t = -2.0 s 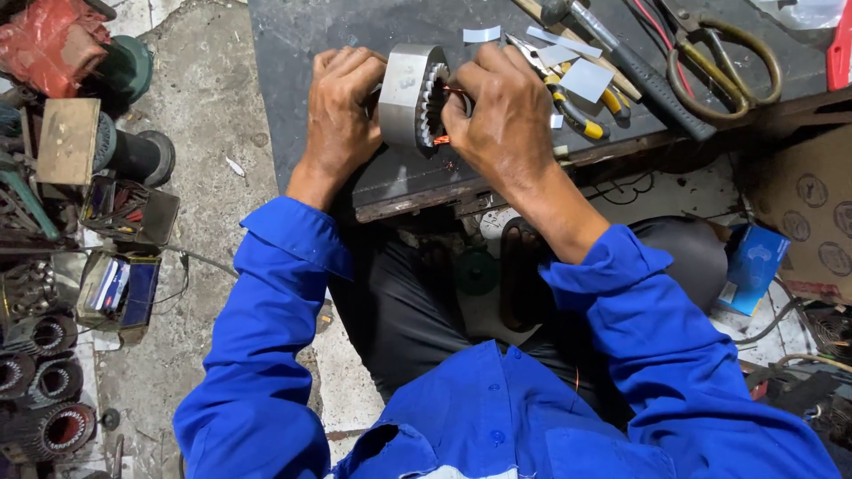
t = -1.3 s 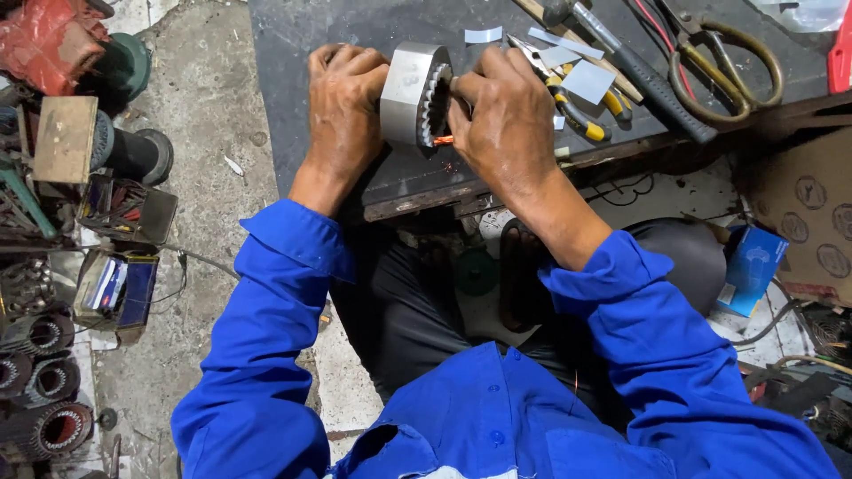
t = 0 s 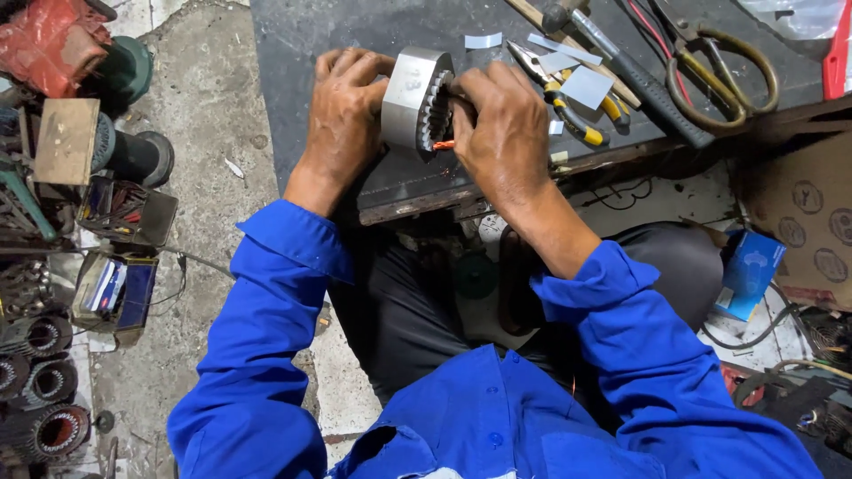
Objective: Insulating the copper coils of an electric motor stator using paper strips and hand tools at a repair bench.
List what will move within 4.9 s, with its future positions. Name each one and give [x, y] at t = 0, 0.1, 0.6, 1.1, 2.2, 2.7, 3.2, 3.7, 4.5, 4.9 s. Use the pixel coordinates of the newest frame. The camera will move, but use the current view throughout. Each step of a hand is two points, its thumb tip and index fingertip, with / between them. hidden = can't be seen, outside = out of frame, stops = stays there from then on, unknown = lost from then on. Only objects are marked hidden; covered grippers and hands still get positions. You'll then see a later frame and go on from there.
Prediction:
left hand: [386, 89]/[402, 90] [394, 90]/[401, 92] [407, 89]/[399, 85] [396, 78]/[402, 89] [400, 78]/[386, 104] [392, 83]/[386, 100] [402, 92]/[401, 98] [419, 80]/[404, 88] [415, 78]/[421, 79] [415, 73]/[421, 79]

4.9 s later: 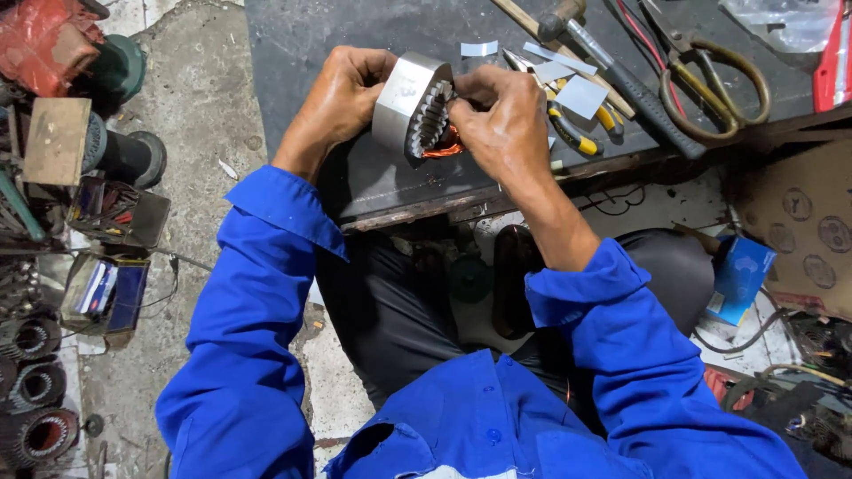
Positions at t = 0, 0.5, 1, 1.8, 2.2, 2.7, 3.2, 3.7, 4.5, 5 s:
short white insulating paper strip: [550, 142] [550, 142] [550, 142] [550, 142] [550, 142] [550, 142] [550, 142] [538, 148] [504, 213] [493, 204]
long white insulating paper strip: [560, 59] [560, 59] [560, 59] [549, 45] [557, 33] [563, 58] [504, 217] hidden hidden hidden
left hand: [413, 78]/[418, 84] [429, 81]/[426, 81] [427, 84]/[424, 83] [410, 84]/[419, 62] [401, 80]/[406, 51] [389, 66]/[398, 42] [371, 62]/[370, 28] [365, 176]/[352, 150] [469, 203]/[462, 191] [474, 203]/[461, 182]
right hand: [457, 105]/[453, 85] [435, 156]/[424, 150] [431, 181]/[420, 153] [606, 58]/[577, 54] [582, 60]/[576, 42] [587, 88]/[579, 74] [527, 173]/[534, 119] [555, 158]/[530, 151] [496, 208]/[494, 198] [480, 195]/[461, 192]

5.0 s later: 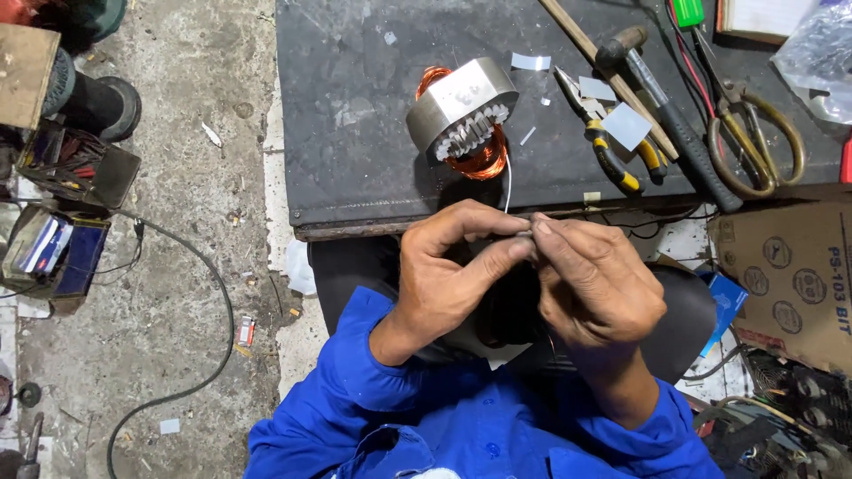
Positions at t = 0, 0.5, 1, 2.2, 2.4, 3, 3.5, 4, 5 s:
short white insulating paper strip: [527, 234] [532, 248] [532, 252] [542, 256] [542, 257] [530, 251] [531, 257] [524, 261] [509, 260]
left hand: [538, 248]/[527, 224] [533, 261]/[531, 231] [535, 261]/[529, 243] [533, 258]/[539, 242] [531, 257]/[536, 243] [526, 260]/[529, 235] [526, 260]/[526, 246] [521, 262]/[520, 254] [509, 270]/[503, 258]
right hand: [542, 238]/[526, 234] [541, 248]/[532, 249] [535, 250]/[523, 251] [536, 256]/[540, 251] [537, 253]/[538, 253] [533, 256]/[539, 248] [533, 252]/[533, 257] [524, 260]/[529, 266] [514, 267]/[508, 268]

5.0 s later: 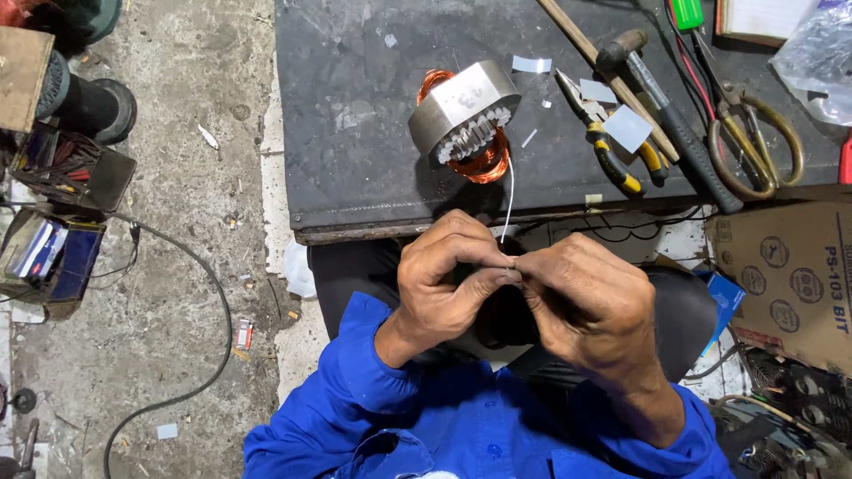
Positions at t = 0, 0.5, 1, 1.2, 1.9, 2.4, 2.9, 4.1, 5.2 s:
short white insulating paper strip: [513, 262] [544, 189] [521, 135] [504, 131] [504, 126] [506, 124] [513, 128] [507, 139] hidden
left hand: [516, 273]/[508, 261] [488, 179]/[393, 80] [479, 181]/[422, 109] [424, 138]/[426, 92] [463, 102]/[471, 92] [460, 101]/[468, 93] [463, 102]/[471, 92] [471, 103]/[477, 106] [468, 101]/[476, 103]
right hand: [519, 270]/[514, 272] [553, 200]/[552, 182] [527, 146]/[535, 132] [508, 146]/[517, 125] [512, 137]/[515, 132] [508, 134]/[512, 126] [513, 138]/[517, 114] [516, 156]/[519, 158] [512, 140]/[514, 141]

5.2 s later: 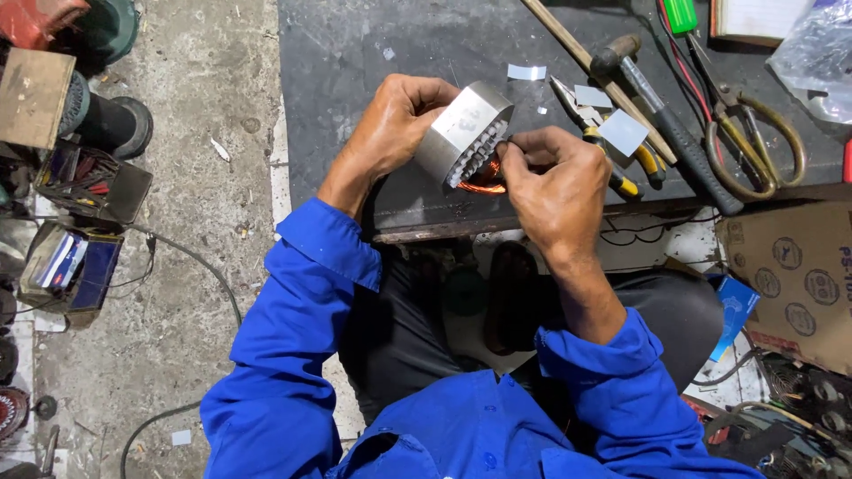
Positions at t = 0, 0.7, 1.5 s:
left hand: [463, 108]/[471, 110] [474, 116]/[476, 117] [447, 114]/[442, 109]
right hand: [505, 145]/[509, 146] [504, 163]/[501, 157] [484, 193]/[475, 192]

